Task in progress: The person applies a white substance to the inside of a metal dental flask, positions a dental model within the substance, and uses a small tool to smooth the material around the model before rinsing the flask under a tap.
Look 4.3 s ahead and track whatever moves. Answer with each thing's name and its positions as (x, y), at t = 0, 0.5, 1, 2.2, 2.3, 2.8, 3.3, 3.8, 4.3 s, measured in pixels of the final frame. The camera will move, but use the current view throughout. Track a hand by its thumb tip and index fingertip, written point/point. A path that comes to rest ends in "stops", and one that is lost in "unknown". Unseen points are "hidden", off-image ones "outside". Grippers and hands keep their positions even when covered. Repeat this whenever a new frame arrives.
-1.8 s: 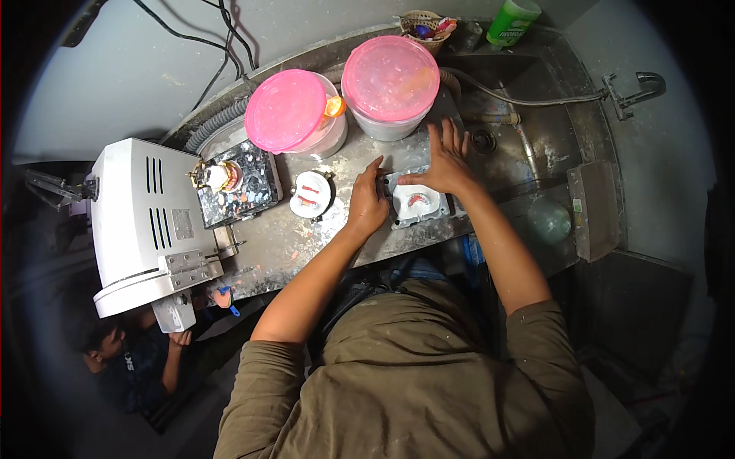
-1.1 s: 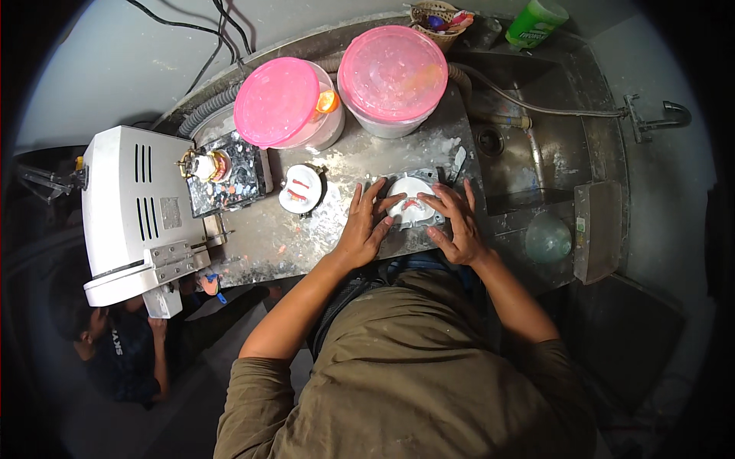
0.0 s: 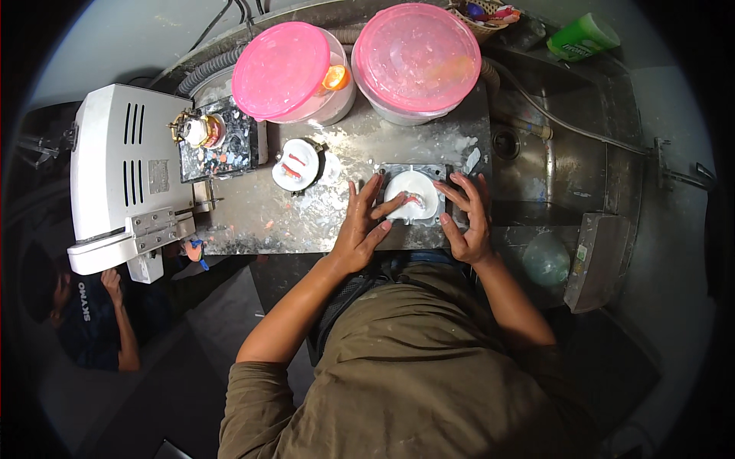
left hand: (387, 223)/(375, 176) (397, 240)/(388, 186) (400, 229)/(394, 174) (385, 226)/(372, 169) (384, 224)/(372, 168) (384, 218)/(374, 163) (405, 165)/(387, 117) (375, 194)/(363, 146) (463, 199)/(472, 177)
right hand: (444, 216)/(458, 177) (420, 241)/(430, 198) (423, 224)/(443, 184) (399, 243)/(400, 210) (399, 241)/(401, 209) (434, 238)/(444, 203) (409, 165)/(457, 118) (451, 216)/(493, 177) (648, 160)/(672, 175)

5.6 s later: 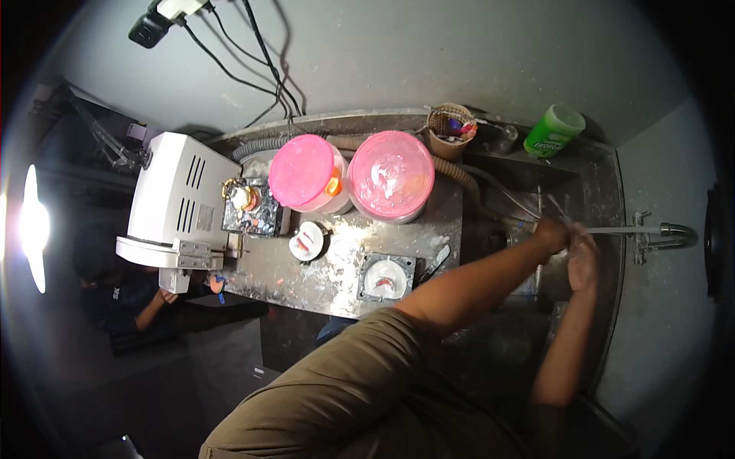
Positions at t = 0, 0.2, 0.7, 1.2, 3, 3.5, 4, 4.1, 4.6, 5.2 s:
square metal dental flask with white plaster: (386, 278) (386, 278) (394, 277) (417, 293) (484, 312) (493, 305) (495, 306) (501, 307) (499, 311) (506, 327)
left hand: (561, 252)/(562, 242) (505, 268)/(515, 255) (372, 258)/(375, 249) (397, 286)/(395, 289) (411, 291)/(478, 267) (406, 298)/(489, 273) (417, 311)/(490, 299) (428, 288)/(488, 287) (403, 307)/(474, 234) (398, 316)/(471, 255)
right hand: (575, 247)/(573, 237) (542, 268)/(551, 257) (398, 307)/(407, 246) (430, 317)/(424, 265) (492, 293)/(528, 268) (505, 276)/(532, 255) (514, 279)/(527, 256) (522, 273)/(538, 253) (522, 279)/(533, 261) (509, 291)/(527, 283)

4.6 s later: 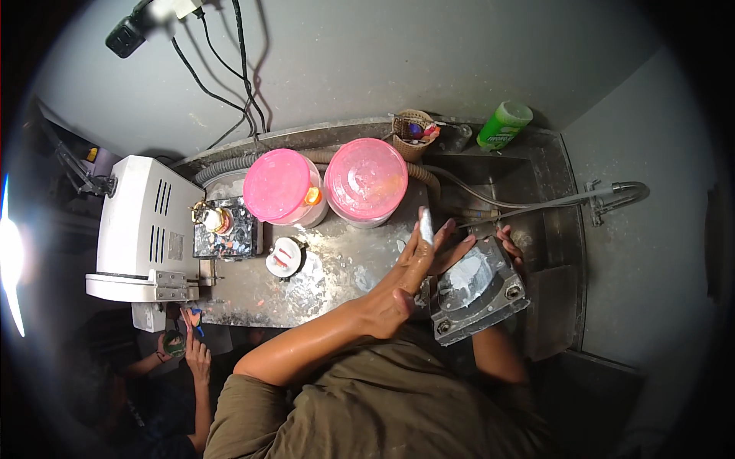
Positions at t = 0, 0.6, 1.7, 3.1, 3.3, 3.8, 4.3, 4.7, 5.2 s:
square metal dental flask with white plaster: (477, 289) (489, 300) (549, 314) (502, 246) (484, 228) (469, 207) (483, 207) (505, 202) (523, 215)
left hand: (406, 298)/(447, 221) (403, 308)/(450, 240) (506, 204)/(507, 206) (501, 207)/(521, 249) (473, 190)/(513, 223) (452, 175)/(479, 190) (470, 178)/(491, 192) (494, 172)/(512, 189) (529, 195)/(532, 208)
right hand: (490, 256)/(495, 237) (482, 269)/(496, 258) (539, 304)/(563, 300) (506, 266)/(531, 221) (558, 230)/(569, 226) (591, 221)/(587, 229) (592, 222)/(590, 225) (594, 224)/(597, 225) (577, 210)/(569, 202)

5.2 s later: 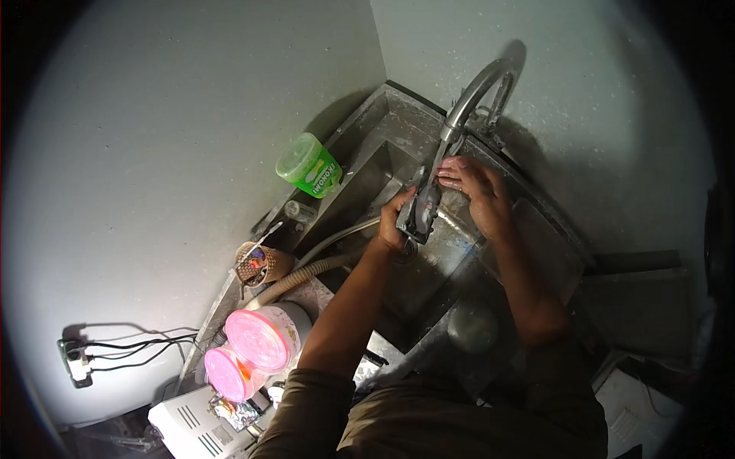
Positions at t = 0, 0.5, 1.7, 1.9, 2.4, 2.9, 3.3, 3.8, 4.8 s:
square metal dental flask with white plaster: (420, 210) (418, 231) (339, 257) (337, 260) (309, 271) (322, 277) (322, 278) (320, 284) (319, 299)
left hand: (407, 187)/(425, 191) (405, 192)/(435, 201) (300, 262)/(339, 235) (299, 270)/(333, 239) (271, 284)/(309, 243) (305, 298)/(321, 255) (304, 301)/(329, 255) (269, 295)/(311, 253) (254, 295)/(316, 260)
right hand: (458, 165)/(445, 161) (418, 225)/(417, 165) (411, 200)/(414, 198) (354, 294)/(337, 241) (447, 206)/(427, 182) (338, 334)/(326, 261) (339, 350)/(331, 267) (455, 185)/(437, 167) (418, 195)/(400, 197)

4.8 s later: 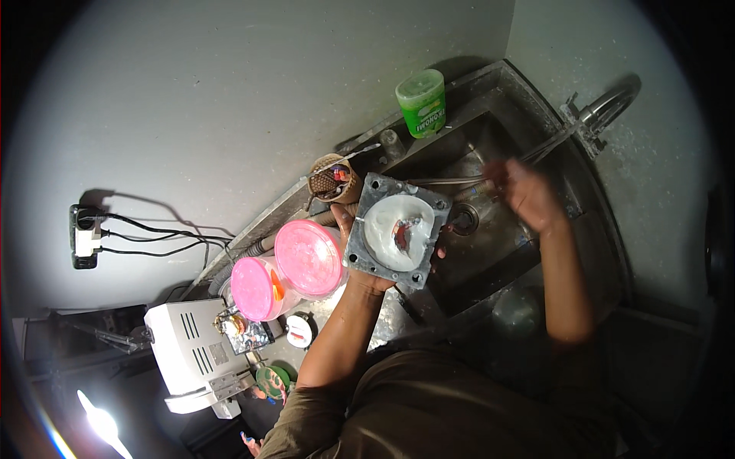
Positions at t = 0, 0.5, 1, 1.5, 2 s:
square metal dental flask with white plaster: (397, 231) (413, 236) (379, 230) (400, 244) (397, 253)
left hand: (327, 208)/(408, 191) (348, 207)/(424, 196) (321, 213)/(390, 193) (333, 214)/(412, 211) (340, 215)/(421, 222)
right hand: (514, 166)/(495, 163) (426, 198)/(432, 162) (535, 171)/(519, 168) (442, 282)/(417, 254) (453, 283)/(423, 258)

